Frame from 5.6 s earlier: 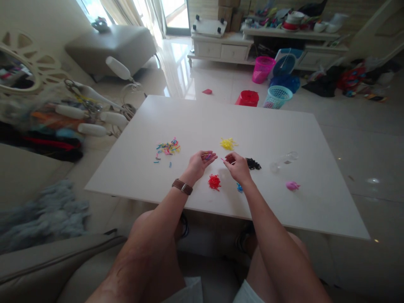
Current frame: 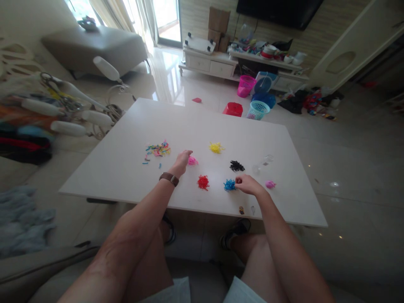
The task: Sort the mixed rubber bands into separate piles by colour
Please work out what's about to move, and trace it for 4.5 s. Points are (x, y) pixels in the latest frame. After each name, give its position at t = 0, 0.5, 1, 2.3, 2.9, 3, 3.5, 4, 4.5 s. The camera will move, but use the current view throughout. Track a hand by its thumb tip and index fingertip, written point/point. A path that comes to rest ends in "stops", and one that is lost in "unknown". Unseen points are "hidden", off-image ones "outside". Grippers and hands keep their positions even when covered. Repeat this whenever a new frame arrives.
handful of mixed-colour rubber bands: hidden hidden hidden (153, 149) (185, 153) (196, 156) (213, 160) (207, 158) (205, 156)
yellow rubber band: hidden hidden hidden hidden hidden hidden hidden (222, 152) (214, 145)
left hand: (191, 153)/(193, 152) (184, 156)/(184, 153) (163, 162)/(161, 164) (153, 148)/(150, 144) (185, 152)/(189, 147) (196, 155)/(200, 151) (218, 161)/(219, 158) (208, 157)/(211, 154) (207, 153)/(209, 150)
right hand: (237, 186)/(237, 187) (235, 183)/(237, 185) (235, 183)/(237, 186) (234, 184)/(235, 186) (227, 168)/(226, 170) (223, 165)/(222, 168) (217, 160)/(216, 161) (222, 149)/(223, 150) (213, 144)/(215, 147)

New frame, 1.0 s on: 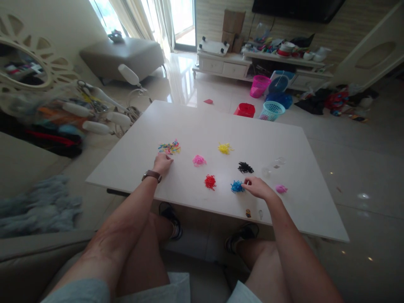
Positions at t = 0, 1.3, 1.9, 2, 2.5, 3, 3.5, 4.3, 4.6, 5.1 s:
handful of mixed-colour rubber bands: hidden (164, 148) (194, 152) (204, 155) (220, 160) (215, 158) (213, 155) stops
yellow rubber band: hidden hidden hidden hidden hidden (230, 152) (222, 145) (223, 146) hidden hidden
left hand: (173, 161)/(171, 162) (165, 147)/(162, 143) (194, 151)/(198, 146) (204, 154)/(208, 151) (226, 161)/(227, 159) (215, 157)/(219, 154) (215, 153)/(217, 150) stops
right hand: (242, 185)/(245, 188) (241, 186)/(243, 188) (234, 169)/(233, 171) (230, 165)/(229, 168) (225, 160)/(223, 161) (231, 150)/(232, 151) (221, 144)/(223, 147) (222, 146)/(223, 146) (228, 145)/(229, 146) (213, 153)/(215, 154)

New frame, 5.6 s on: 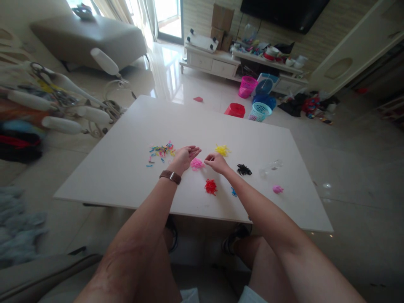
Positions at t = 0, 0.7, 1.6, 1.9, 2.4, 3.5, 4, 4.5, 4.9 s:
handful of mixed-colour rubber bands: (193, 151) (203, 154) hidden hidden hidden hidden hidden hidden hidden
pink rubber band: hidden hidden hidden hidden hidden (227, 165) (227, 161) (221, 160) (195, 161)
blue rubber band: hidden hidden hidden hidden hidden (229, 165) (229, 163) (232, 163) (234, 176)
left hand: (194, 150)/(195, 145) (208, 153)/(206, 151) (199, 159)/(201, 157) (171, 161)/(170, 156) (170, 163)/(171, 162) (228, 168)/(226, 164) (231, 161)/(226, 161) (222, 160)/(218, 159) (195, 164)/(195, 159)
right hand: (205, 162)/(205, 162) (205, 159)/(206, 159) (243, 170)/(244, 169) (234, 173)/(233, 171) (231, 168)/(230, 170) (230, 165)/(229, 166) (228, 164)/(229, 163) (232, 162)/(232, 164) (236, 176)/(235, 175)

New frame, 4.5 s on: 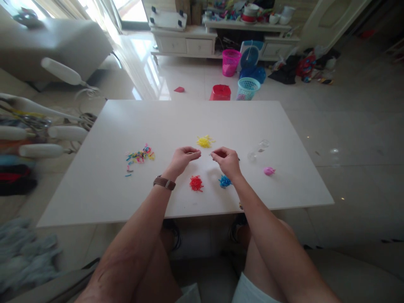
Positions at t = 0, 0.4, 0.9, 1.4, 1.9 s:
pink rubber band: (200, 154) (176, 160) hidden hidden hidden
blue rubber band: (211, 155) (219, 168) hidden hidden hidden
left hand: (200, 154)/(197, 153) (177, 163)/(177, 158) (169, 159)/(169, 153) (145, 165)/(145, 159) (134, 171)/(131, 168)
right hand: (211, 154)/(211, 156) (221, 167)/(220, 167) (229, 174)/(227, 173) (220, 169)/(221, 169) (217, 169)/(219, 169)

